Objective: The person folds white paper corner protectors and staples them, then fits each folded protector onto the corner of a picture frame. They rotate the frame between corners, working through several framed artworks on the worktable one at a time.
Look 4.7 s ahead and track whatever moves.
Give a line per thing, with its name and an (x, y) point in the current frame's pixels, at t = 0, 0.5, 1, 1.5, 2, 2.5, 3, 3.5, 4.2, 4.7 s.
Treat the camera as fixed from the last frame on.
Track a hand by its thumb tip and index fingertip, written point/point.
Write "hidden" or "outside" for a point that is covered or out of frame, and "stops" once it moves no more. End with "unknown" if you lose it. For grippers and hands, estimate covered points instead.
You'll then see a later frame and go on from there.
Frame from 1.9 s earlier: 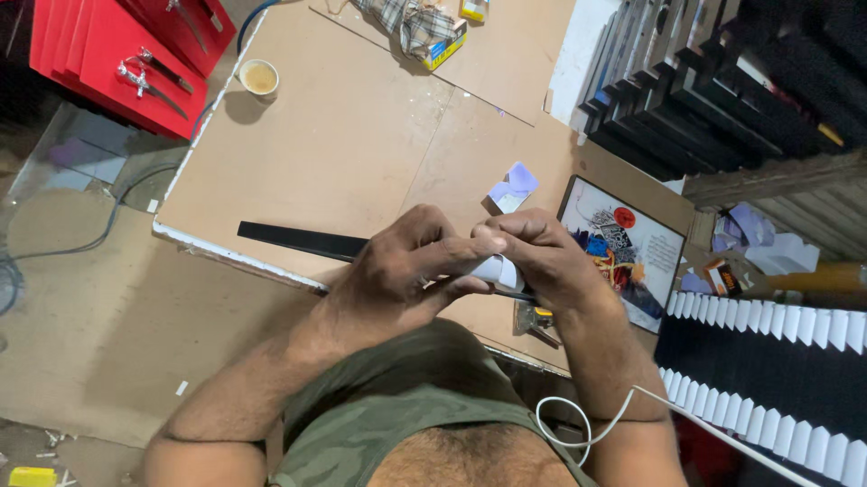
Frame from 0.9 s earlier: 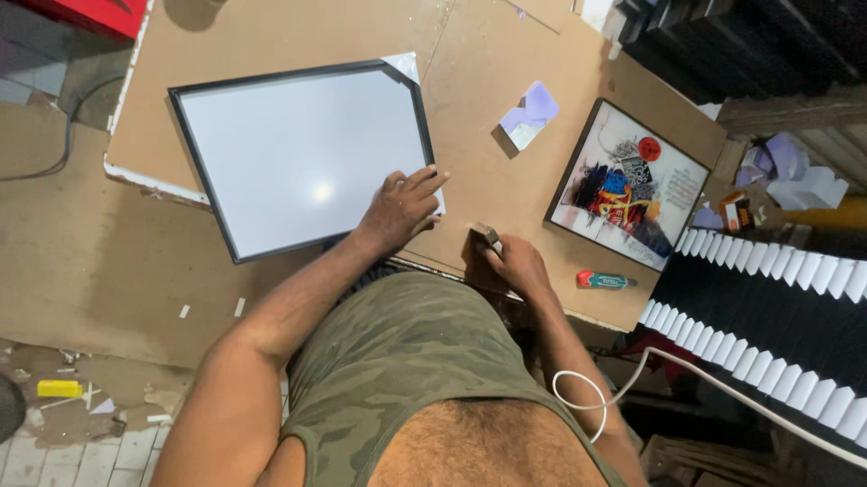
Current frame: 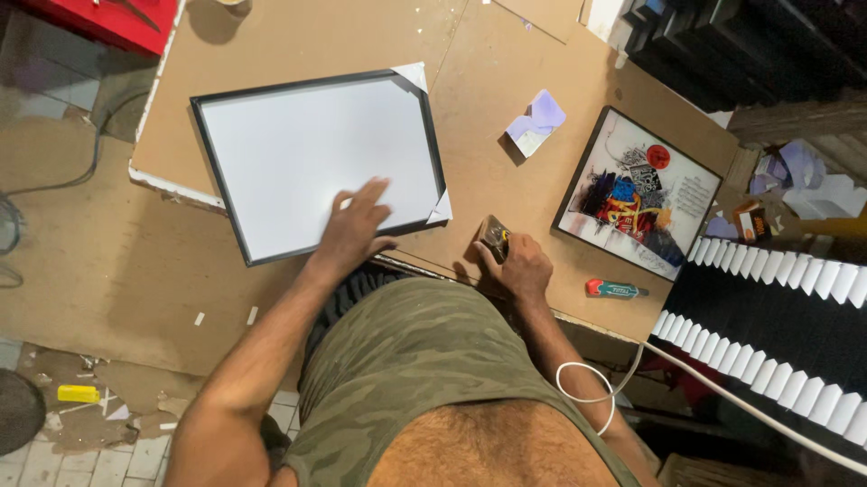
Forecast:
black-framed white flower picture: (322, 162) (356, 179) (351, 257) (352, 238) (344, 235) (344, 249) (334, 231) (330, 204) (317, 224) (337, 229)
metal staple gun with yellow trim: (494, 239) (525, 257) stops
white paper corner protector: (442, 210) (509, 180) (550, 266) (544, 271) (541, 266) hidden hidden hidden hidden hidden
white paper corner protector: hidden hidden hidden hidden hidden (503, 218) (454, 212) (492, 163) (463, 180) (462, 196)
left hand: (399, 242)/(391, 208) (273, 298)/(284, 276) (375, 260)/(367, 211) (436, 218)/(432, 158) (433, 221)/(420, 154) (466, 233)/(467, 206) (419, 211)/(394, 188) (462, 186)/(453, 146) (454, 216)/(430, 132) (437, 221)/(432, 199)
right hand: (475, 240)/(506, 240) (525, 132)/(526, 127) (533, 126)/(532, 126) (529, 135)/(529, 137) (534, 116)/(549, 126) (562, 214)/(573, 191) (701, 120)/(707, 136) (564, 184)/(575, 149) (500, 192)/(553, 166) (488, 227)/(523, 193)

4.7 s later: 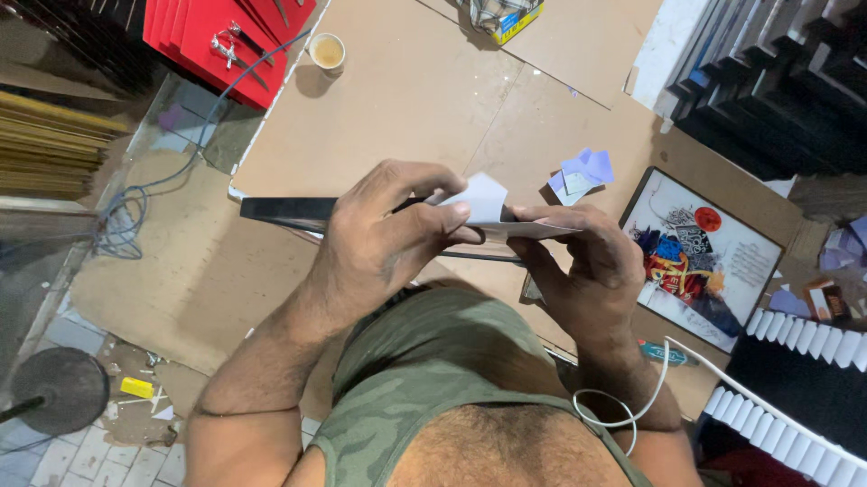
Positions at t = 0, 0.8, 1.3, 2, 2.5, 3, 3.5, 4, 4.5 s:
black-framed white flower picture: (386, 223) (486, 294) (431, 242) (430, 248) (429, 239) (469, 299) (449, 223) (440, 220) (451, 238)
metal staple gun with yellow trim: (532, 291) (576, 301) (572, 318) (546, 319) (588, 317) stops
white paper corner protector: hidden (614, 242) hidden hidden (464, 146) hidden hidden hidden hidden
white paper corner protector: (490, 212) (542, 283) (526, 292) (523, 294) (520, 299) (616, 317) hidden hidden hidden
white paper corner protector: hidden hidden hidden hidden hidden (597, 169) (600, 211) (572, 211) (573, 285)
left hand: (467, 230)/(462, 204) (529, 303)/(532, 273) (530, 306)/(526, 299) (528, 312)/(522, 300) (406, 345)/(413, 336) (438, 358)/(462, 327) (571, 246)/(565, 179) (552, 242)/(538, 219) (567, 307)/(584, 257)
right hand: (514, 247)/(545, 216) (561, 263)/(572, 256) (570, 325)/(582, 315) (530, 319)/(550, 320) (567, 223)/(592, 212) (614, 163)/(614, 170) (640, 219)/(665, 206) (596, 244)/(615, 228) (584, 242)/(578, 266)

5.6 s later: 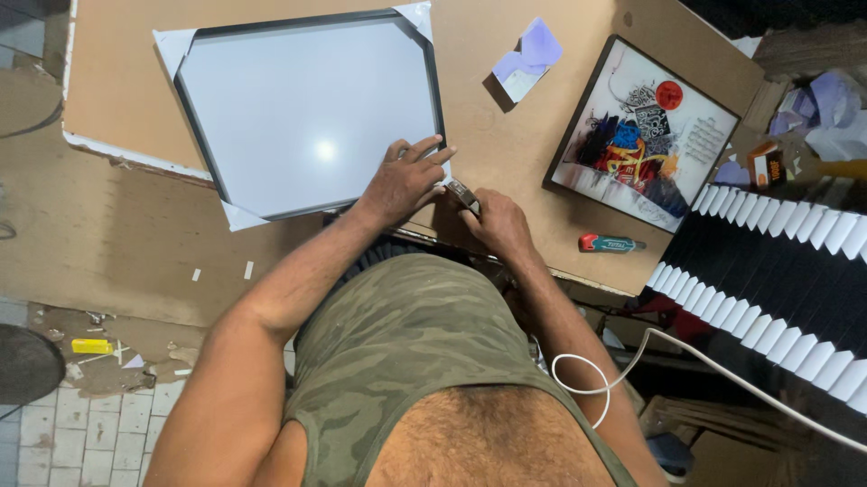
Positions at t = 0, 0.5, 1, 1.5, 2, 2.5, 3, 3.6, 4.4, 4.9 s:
black-framed white flower picture: (312, 118) (310, 116) (501, 178) outside outside outside outside outside hidden hidden
black-framed colorful calligraphy picture: (643, 133) (643, 133) (643, 133) (643, 133) (643, 133) (643, 133) (665, 146) (710, 161) (393, 228) (430, 229)
metal staple gun with yellow trim: (463, 196) (466, 201) (513, 198) (513, 185) stops
stack of purple and white paper blanks: (524, 62) (524, 62) (524, 62) (524, 62) (524, 62) (524, 62) (524, 62) (524, 62) (524, 62) (548, 53)
left hand: (446, 194)/(443, 175) (442, 199)/(441, 176) (430, 236)/(428, 217) (679, 200)/(675, 159) (599, 169)/(586, 162) (585, 170)/(572, 163) (605, 175)/(592, 176) (682, 194)/(676, 180) (298, 281)/(305, 243) (439, 256)/(450, 212)
right hand: (462, 211)/(473, 204) (454, 204)/(472, 202) (534, 216)/(564, 188) outside outside outside outside outside (485, 209)/(486, 191) (526, 82)/(552, 20)

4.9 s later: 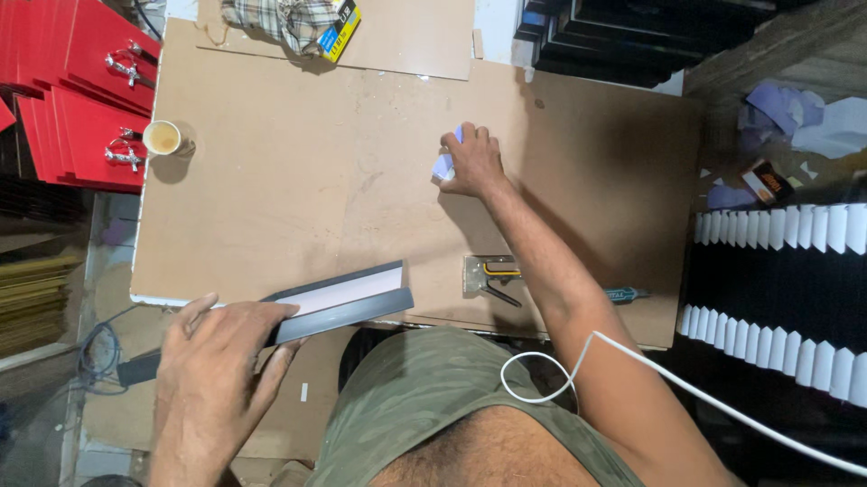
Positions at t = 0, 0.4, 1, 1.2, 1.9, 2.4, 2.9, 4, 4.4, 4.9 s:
black-framed colorful calligraphy picture: (278, 322) (282, 341) (286, 332) (278, 338) (264, 312) (268, 301) (270, 304) (284, 321) (302, 330) (307, 257)
metal staple gun with yellow trim: (493, 276) (493, 276) (493, 276) (493, 276) (493, 276) (493, 276) (493, 276) (493, 276) (471, 268) (496, 284)
stack of purple and white paper blanks: (450, 158) (552, 203) (592, 214) stops
white paper corner protector: hidden (481, 175) (476, 207) (483, 212) (526, 232) (540, 257) (427, 362) (435, 375) (382, 394) (377, 293)
left hand: (292, 342)/(285, 306) (401, 327)/(405, 289) (404, 294)/(400, 262) (395, 298)/(395, 261) (392, 263)/(391, 233) (396, 274)/(394, 242) (404, 286)/(387, 228) (402, 309)/(396, 264) (420, 325)/(404, 301) (431, 289)/(421, 280)
right hand: (434, 185)/(437, 137) (541, 223)/(548, 187) (444, 189)/(450, 167) (430, 196)/(441, 172) (507, 238)/(499, 212) (546, 221)/(553, 224) (439, 245)/(450, 231) (379, 246)/(370, 260) (468, 288)/(474, 263) (486, 302)/(501, 293)

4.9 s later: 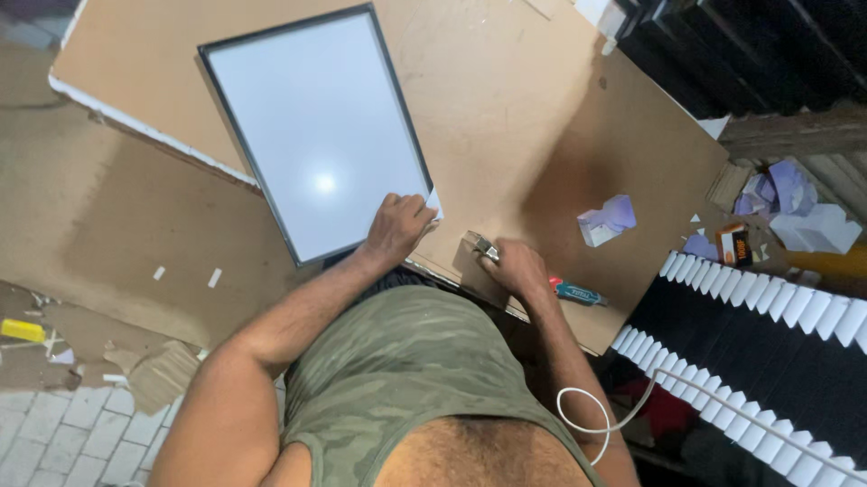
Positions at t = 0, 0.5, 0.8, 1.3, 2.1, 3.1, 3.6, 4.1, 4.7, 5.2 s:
black-framed colorful calligraphy picture: (318, 135) (325, 138) (322, 139) (325, 134) (309, 203) (317, 236) (335, 185) (327, 164) stops
metal staple gun with yellow trim: (484, 248) (455, 228) (462, 233) (501, 259) (501, 259) (501, 259) (501, 252) (479, 244) (469, 248) (509, 268)
white paper corner protector: (433, 204) (432, 209) (435, 211) (457, 205) (527, 249) (478, 155) (465, 131) (425, 85) (424, 84) (439, 78)
white paper corner protector: hidden hidden hidden hidden (578, 205) (471, 280) (481, 237) (449, 216) (447, 216) (466, 213)
left hand: (442, 226)/(437, 213) (435, 228)/(438, 208) (434, 232)/(435, 204) (315, 273)/(322, 260) (480, 254)/(484, 163) (461, 318)/(487, 255) (470, 262)/(475, 240) (450, 238)/(447, 220) (439, 240)/(446, 211) (259, 262)/(262, 248)
right hand: (481, 260)/(496, 257) (444, 238)/(465, 242) (447, 235)/(470, 241) (595, 223)/(618, 217) (592, 233)/(627, 220) (487, 237)/(464, 251) (474, 272)/(500, 238) (471, 253)/(489, 257) (452, 248)/(476, 249) (597, 220)/(604, 215)

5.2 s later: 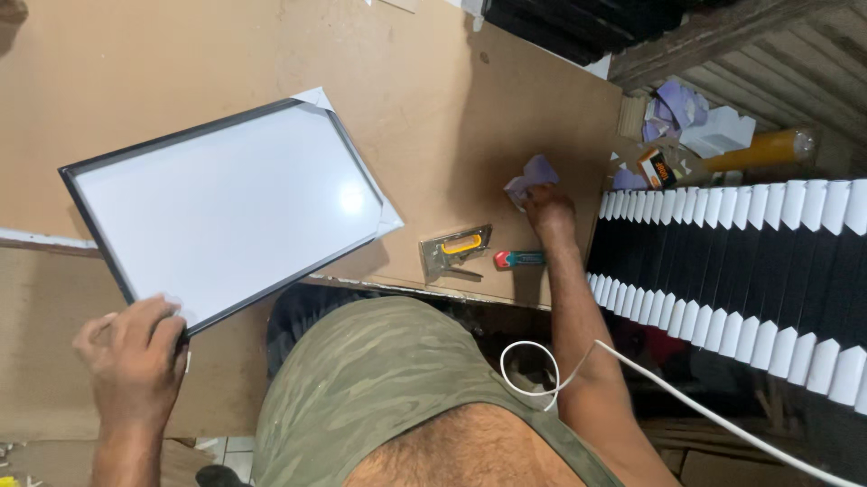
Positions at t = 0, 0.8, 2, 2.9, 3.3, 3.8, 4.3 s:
black-framed colorful calligraphy picture: (228, 211) (134, 288) (167, 260) (227, 187) (225, 186) (235, 173) (266, 301)
metal staple gun with yellow trim: (455, 252) (455, 252) (455, 252) (394, 248) (374, 250) (452, 255) (452, 255)
white paper corner protector: (314, 97) hidden hidden (85, 133) (82, 133) (103, 119) (14, 334)
white paper corner protector: (389, 219) hidden (391, 211) hidden hidden (261, 54) hidden
white paper corner protector: hidden (347, 204) (239, 183) (356, 234) (353, 232) (365, 233) (435, 257)
left hand: (187, 335)/(184, 321) (305, 272)/(244, 189) (246, 220)/(237, 157) (364, 253)/(357, 236) (364, 248)/(356, 234) (243, 298)/(250, 286) (220, 348)/(197, 319)
right hand: (518, 187)/(524, 179) (394, 208)/(423, 183) (404, 189)/(414, 192) (388, 257)/(410, 255) (364, 253)/(389, 251) (487, 195)/(519, 183) (543, 170)/(548, 171)

